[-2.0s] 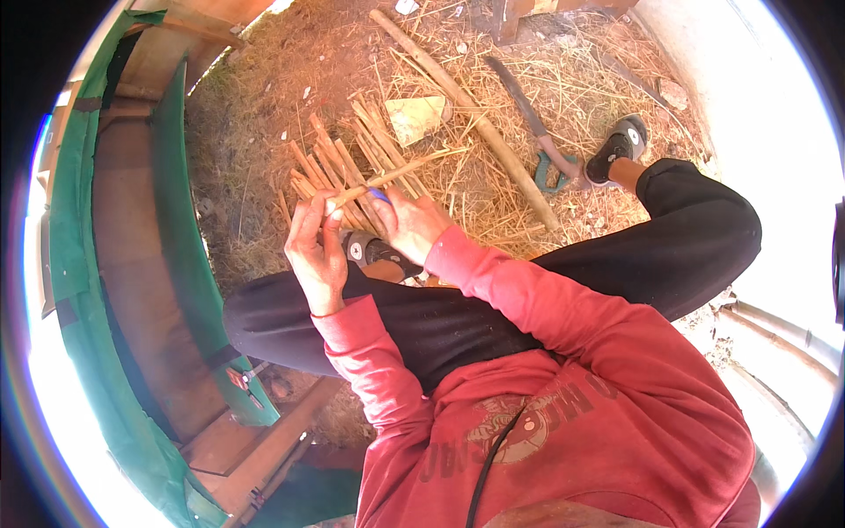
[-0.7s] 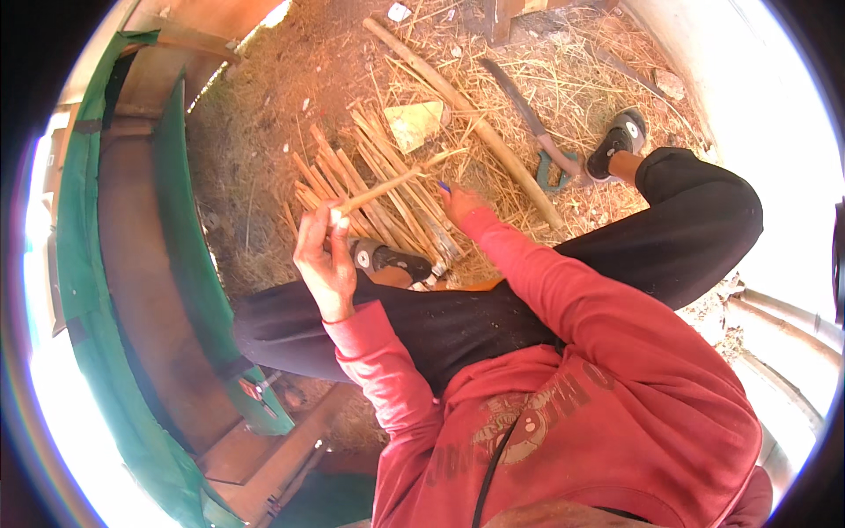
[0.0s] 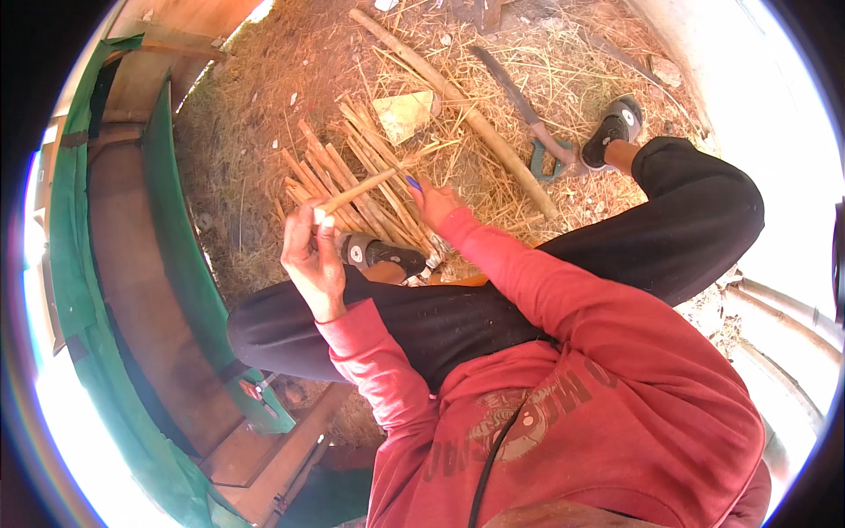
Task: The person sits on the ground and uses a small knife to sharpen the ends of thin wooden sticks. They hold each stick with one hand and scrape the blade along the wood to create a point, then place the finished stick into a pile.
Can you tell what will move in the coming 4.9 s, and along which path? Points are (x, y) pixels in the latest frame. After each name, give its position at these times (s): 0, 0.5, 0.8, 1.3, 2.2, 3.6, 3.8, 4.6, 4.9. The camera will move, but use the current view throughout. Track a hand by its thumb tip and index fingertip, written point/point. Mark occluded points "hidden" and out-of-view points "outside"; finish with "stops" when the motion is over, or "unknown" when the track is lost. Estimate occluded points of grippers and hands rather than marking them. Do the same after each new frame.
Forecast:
small blue-handled knife: (412, 182) (392, 186) (408, 180) (362, 183) (414, 192) (373, 199) (395, 186) (388, 181) (404, 176)
right hand: (407, 190)/(416, 187) (393, 195)/(402, 188) (407, 186)/(419, 187) (367, 186)/(372, 197) (410, 204)/(420, 210) (373, 211)/(383, 209) (389, 195)/(399, 196) (387, 191)/(399, 191) (405, 182)/(418, 188)

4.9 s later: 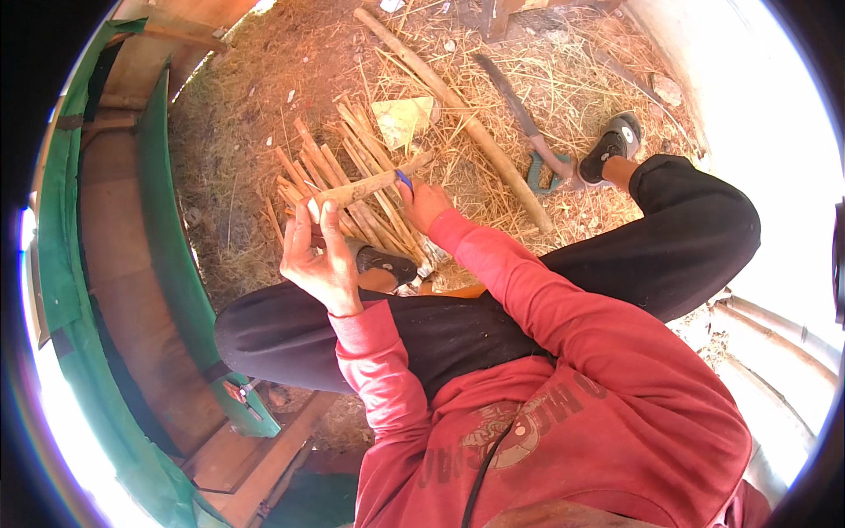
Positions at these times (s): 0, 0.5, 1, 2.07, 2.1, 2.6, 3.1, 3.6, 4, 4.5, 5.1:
small blue-handled knife: (403, 178) (355, 191) (378, 196) (389, 186) (383, 186) (407, 182) (405, 178) (354, 200) (374, 199) stops
left hand: (327, 202)/(313, 198) (311, 212)/(300, 203) (317, 210)/(316, 198) (317, 200)/(313, 191) (317, 201)/(312, 193) (319, 199)/(316, 190) (324, 197)/(317, 187) (324, 202)/(320, 192) (320, 209)/(316, 199) (321, 211)/(316, 199) (325, 204)/(319, 189)
right hand: (403, 185)/(416, 191) (355, 201)/(367, 211) (373, 205)/(389, 214) (383, 194)/(393, 200) (379, 195)/(388, 200) (403, 186)/(415, 191) (401, 184)/(414, 190) (351, 210)/(358, 217) (369, 212)/(383, 221) (364, 213)/(378, 219) (379, 212)/(383, 207)

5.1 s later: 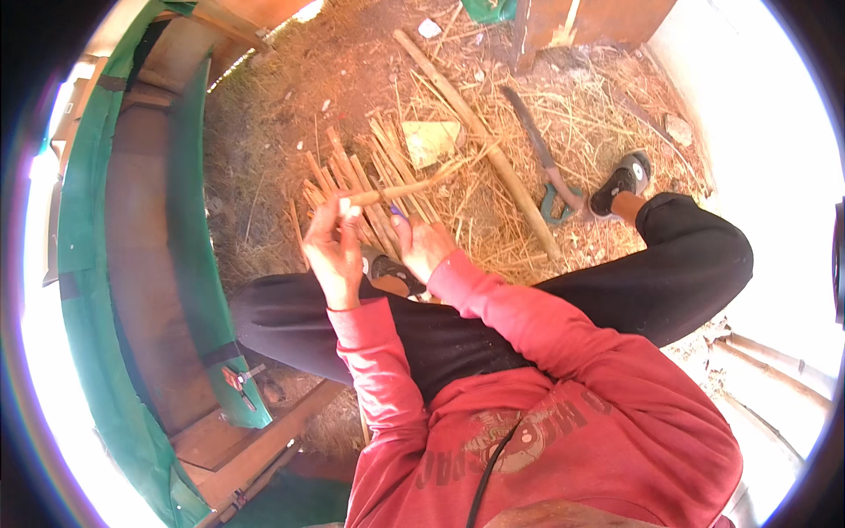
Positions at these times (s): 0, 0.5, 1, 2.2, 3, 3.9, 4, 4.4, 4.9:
small blue-handled knife: (396, 210) (400, 204) (419, 201) (409, 197) (401, 196) (406, 199) (428, 198) (444, 202) (444, 183)
right hand: (400, 223)/(404, 220) (407, 215)/(409, 223) (412, 212)/(422, 222) (406, 202)/(417, 215) (396, 207)/(403, 214) (412, 200)/(422, 209) (421, 199)/(434, 210) (437, 200)/(453, 211) (443, 183)/(446, 196)

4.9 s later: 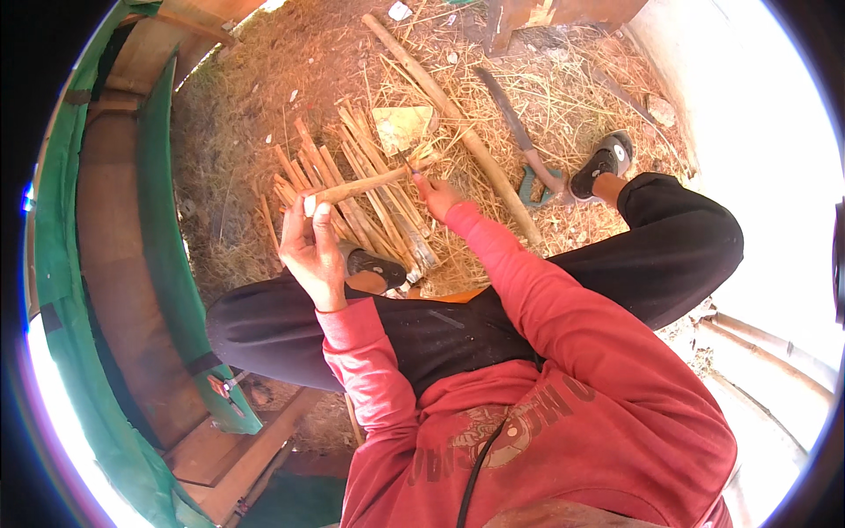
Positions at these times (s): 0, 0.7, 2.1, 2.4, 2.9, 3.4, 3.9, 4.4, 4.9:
small blue-handled knife: (416, 173) (375, 204) (378, 197) (373, 202) (416, 201) (378, 199) (404, 194) (377, 196) (434, 205)
left hand: (321, 204)/(314, 192) (329, 220)/(322, 204) (338, 212)/(325, 196) (330, 216)/(318, 202) (332, 209)/(320, 196) (329, 209)/(319, 194) stops
right hand: (415, 173)/(419, 186) (381, 209)/(385, 209) (378, 202)/(389, 216) (363, 213)/(373, 216) (398, 202)/(409, 214) (382, 200)/(394, 213) (395, 200)/(407, 213) (381, 206)/(388, 204) (417, 209)/(423, 213)

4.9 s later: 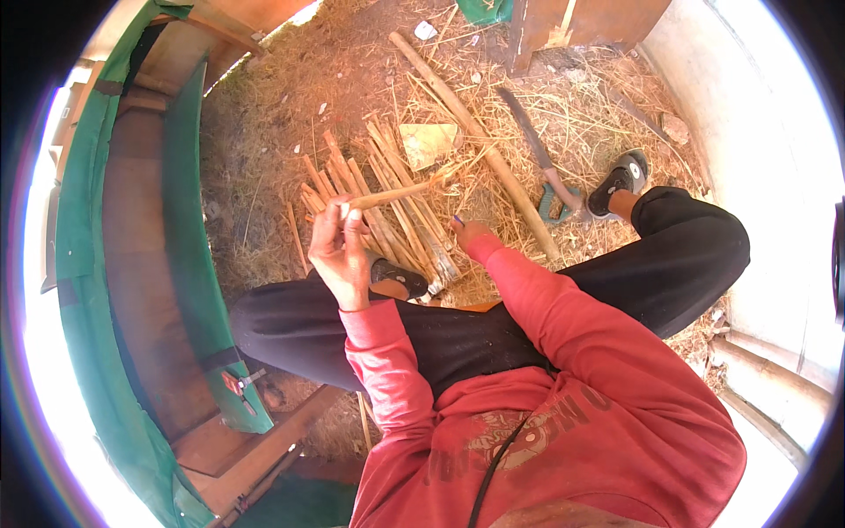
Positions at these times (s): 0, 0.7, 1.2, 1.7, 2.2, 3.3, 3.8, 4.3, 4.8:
small blue-handled knife: (457, 219) (405, 218) (400, 224) (395, 218) (413, 220) (410, 209) (409, 213) (413, 204) (402, 209)
left hand: (355, 212)/(349, 201) (360, 221)/(353, 206) (360, 231)/(349, 223) (362, 219)/(350, 210) (361, 225)/(351, 216) (357, 212)/(349, 207) (356, 211)/(349, 207) (352, 211)/(345, 212) (348, 212)/(341, 214)
right hand: (440, 222)/(446, 226) (407, 224)/(416, 237) (404, 231)/(411, 241) (398, 232)/(400, 238) (410, 229)/(417, 243) (403, 214)/(406, 223) (407, 215)/(412, 232) (406, 212)/(412, 223) (401, 212)/(410, 223)

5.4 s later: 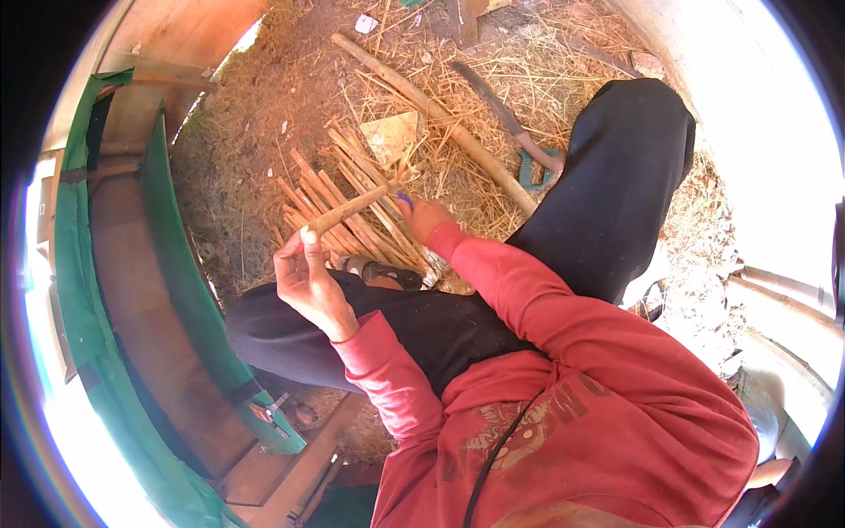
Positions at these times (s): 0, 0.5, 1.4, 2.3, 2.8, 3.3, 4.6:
thin wooden stick with shaved tip: (358, 203) (354, 204) (363, 205) (358, 203) (366, 206) (369, 202) (375, 193)
small blue-handled knife: (403, 198) (383, 197) (361, 219) (349, 235) (376, 213) (406, 189) (360, 220)
left hand: (307, 232)/(305, 234) (303, 235)/(301, 232) (316, 246)/(308, 235) (305, 242)/(305, 236) (317, 236)/(312, 229) (321, 237)/(316, 229) (329, 236)/(322, 225)
right hand: (396, 200)/(409, 209) (380, 201)/(389, 209) (367, 228)/(382, 235) (354, 242)/(371, 243) (376, 220)/(395, 226) (406, 193)/(414, 209) (371, 221)/(377, 235)

